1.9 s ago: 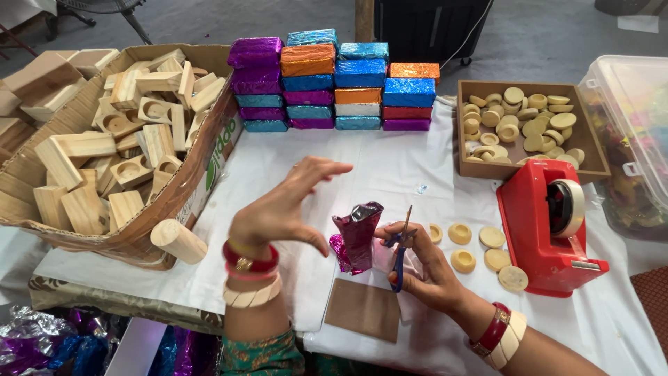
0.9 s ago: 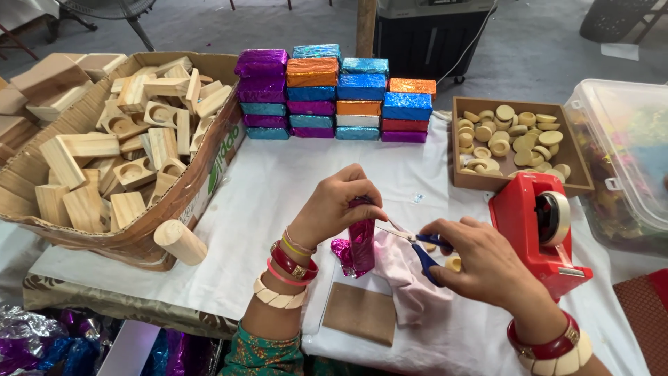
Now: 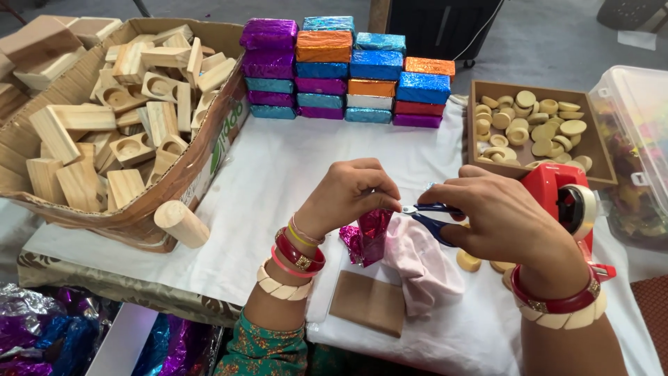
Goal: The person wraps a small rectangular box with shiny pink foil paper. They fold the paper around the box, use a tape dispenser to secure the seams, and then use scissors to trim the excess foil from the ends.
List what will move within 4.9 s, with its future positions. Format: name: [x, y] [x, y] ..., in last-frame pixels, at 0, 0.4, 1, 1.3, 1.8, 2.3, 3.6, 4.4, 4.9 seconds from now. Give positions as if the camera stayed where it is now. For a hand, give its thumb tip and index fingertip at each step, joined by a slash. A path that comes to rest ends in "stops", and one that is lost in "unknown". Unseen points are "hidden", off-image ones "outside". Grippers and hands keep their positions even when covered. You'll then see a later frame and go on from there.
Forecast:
pink foil-wrapped box: [369, 236] [370, 235] [367, 232] [365, 232] [364, 238] [402, 229] [416, 189] [373, 173] [371, 179]
blue-handled scissors: [417, 212] [414, 209] [400, 211] [397, 210] [392, 214] [419, 167] [543, 132] [403, 185] [386, 195]
left hand: [400, 206]/[395, 197] [401, 202]/[395, 193] [396, 193]/[390, 185] [393, 191]/[389, 186] [395, 197]/[391, 189] [383, 252]/[395, 188] [392, 223]/[414, 189] [359, 197]/[372, 141] [382, 181]/[375, 140]
right hand: [435, 233]/[419, 203] [432, 233]/[414, 204] [414, 230]/[403, 203] [414, 230]/[404, 204] [410, 230]/[398, 207] [426, 194]/[425, 165] [490, 145]/[524, 112] [385, 202]/[395, 157] [368, 206]/[392, 176]

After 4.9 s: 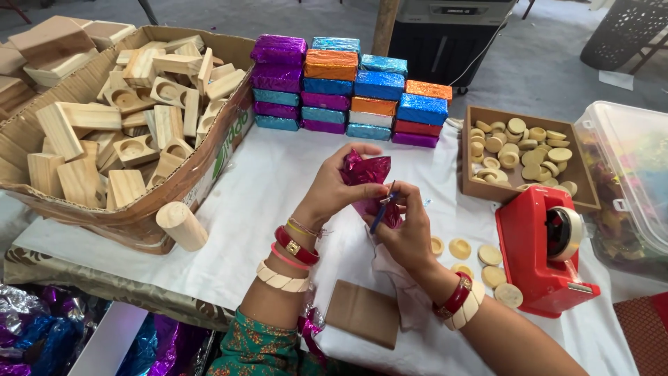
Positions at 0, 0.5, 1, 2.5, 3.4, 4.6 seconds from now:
pink foil-wrapped box: [371, 190] [365, 189] [357, 209] [346, 215] [351, 229] [351, 242]
blue-handled scissors: [384, 207] [393, 202] [391, 201] [378, 214] [391, 201] [397, 222]
left hand: [382, 192]/[377, 152] [331, 168]/[337, 125] [371, 211]/[383, 173] [370, 218]/[356, 164] [351, 195]/[355, 189] [363, 204]/[368, 202]
right hand: [366, 216]/[391, 188] [367, 217]/[390, 187] [372, 231]/[374, 192] [364, 236]/[369, 201] [386, 228]/[385, 189] [402, 240]/[388, 211]

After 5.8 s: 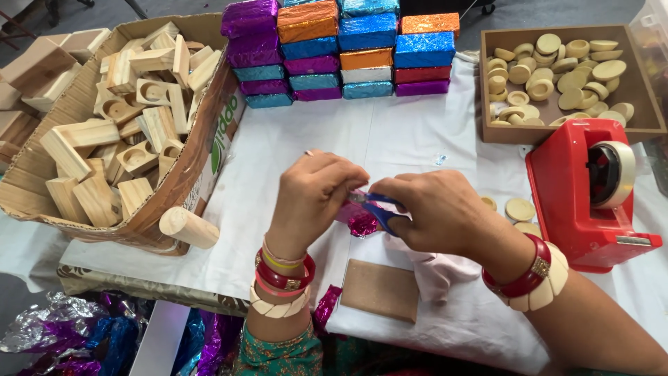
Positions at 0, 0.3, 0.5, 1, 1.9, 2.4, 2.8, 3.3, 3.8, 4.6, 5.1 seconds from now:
pink foil-wrapped box: [357, 217] [314, 218] [314, 218] [314, 218] [355, 190] [387, 176] [388, 143] [395, 156] [396, 166] [367, 163] [364, 172]
blue-handled scissors: [373, 202] [397, 158] [411, 164] [412, 178] [403, 190] [395, 201] [395, 201] [395, 201] [395, 201] [413, 185] [420, 174]
small pink foil scrap: hidden [268, 133] [246, 124] [133, 352] hidden hidden hidden hidden hidden hidden hidden
left hand: [360, 182]/[361, 178] [259, 129]/[258, 124] [226, 128]/[224, 122] [301, 173]/[301, 139] [353, 205]/[359, 165] [397, 195]/[391, 145] [378, 170]/[356, 140] [395, 172]/[364, 140] [406, 177]/[390, 144] [370, 146]/[358, 125] [377, 162]/[365, 136]
right hand: [392, 218]/[373, 197] [412, 181]/[421, 157] [424, 175]/[434, 165] [434, 178]/[434, 176] [386, 173]/[381, 164] [386, 179]/[391, 147] [418, 149]/[428, 109] [408, 161]/[405, 120] [409, 146]/[413, 141] [437, 188]/[428, 165] [440, 185]/[438, 163]

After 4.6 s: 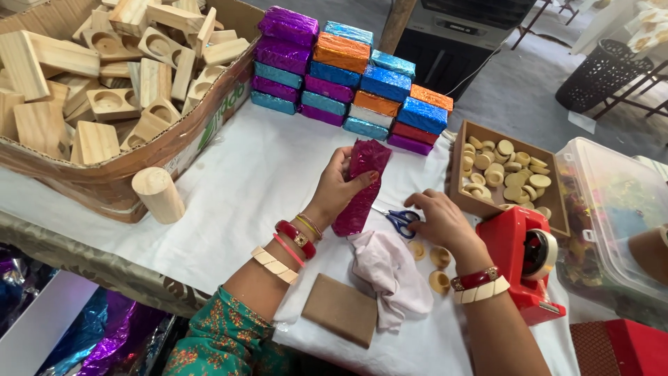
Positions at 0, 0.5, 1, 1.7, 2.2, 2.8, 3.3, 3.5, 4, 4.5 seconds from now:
pink foil-wrapped box: [361, 188] [358, 195] [358, 200] [366, 216] [368, 214] [368, 218] [366, 221] [368, 217] stops
blue-handled scissors: [398, 218] [405, 211] [421, 202] [422, 210] [418, 210] [409, 212] [409, 212] [427, 193] [423, 220] hidden
left hand: [375, 174]/[366, 152] [378, 188]/[370, 164] [378, 187]/[378, 160] [386, 207]/[390, 193] [388, 207]/[391, 199] [389, 211]/[391, 205] [387, 210]/[394, 206] [389, 210]/[395, 195] [372, 233]/[386, 192] [373, 229]/[385, 162]
right hand: [410, 228]/[407, 206] [413, 226]/[414, 207] [422, 234]/[419, 192] [435, 240]/[426, 200] [433, 235]/[419, 207] [422, 233]/[410, 204] [421, 228]/[411, 203] [434, 208]/[439, 177] [444, 227]/[440, 226] [392, 209]/[405, 159]

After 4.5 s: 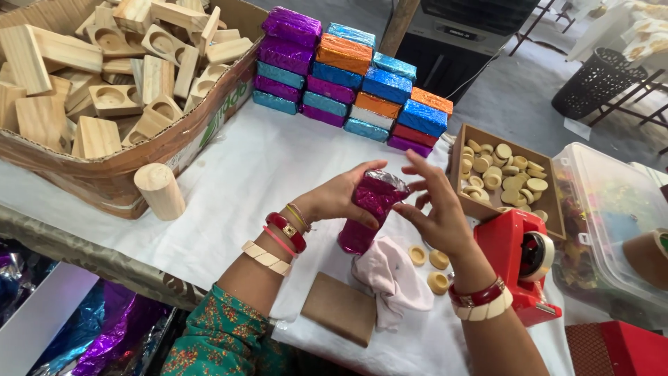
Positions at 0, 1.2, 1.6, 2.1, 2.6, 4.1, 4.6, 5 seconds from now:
pink foil-wrapped box: [371, 211] [376, 209] [387, 213] [392, 220] [398, 219] [395, 219] [386, 220] [397, 215]
left hand: [374, 228]/[386, 162] [387, 222]/[381, 181] [396, 220]/[382, 192] [392, 223]/[387, 202] [396, 223]/[394, 202] [392, 212]/[382, 172] [389, 210]/[386, 191] [405, 224]/[390, 193]
right hand: [394, 209]/[407, 159] [390, 232]/[400, 199] [399, 231]/[409, 199] [408, 232]/[413, 207] [421, 227]/[427, 211] [405, 236]/[406, 210] [423, 221]/[430, 207] [411, 218]/[421, 217]

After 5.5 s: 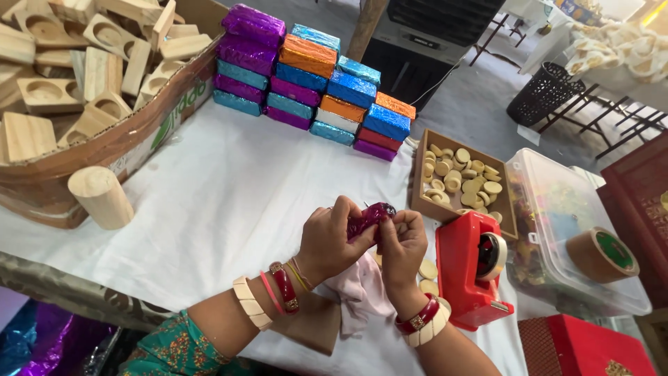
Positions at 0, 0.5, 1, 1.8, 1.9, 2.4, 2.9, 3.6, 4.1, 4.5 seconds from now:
pink foil-wrapped box: [368, 222] [361, 224] [365, 230] [354, 238] [356, 238] [352, 241] stops
left hand: [376, 230]/[355, 214] [362, 216]/[346, 216] [370, 224]/[367, 209] [369, 230]/[376, 216] [371, 232]/[376, 220] [366, 228]/[369, 219] [366, 227]/[369, 217] [352, 224]/[364, 200] [355, 225]/[358, 215] [357, 227]/[357, 220]
right hand: [387, 217]/[392, 223] [381, 225]/[388, 209] [386, 218]/[383, 215] [378, 223]/[385, 220] [381, 223]/[385, 220] [371, 227]/[375, 219] [391, 215]/[393, 210] [371, 227]/[378, 223] [369, 229]/[371, 216] [368, 229]/[370, 218]

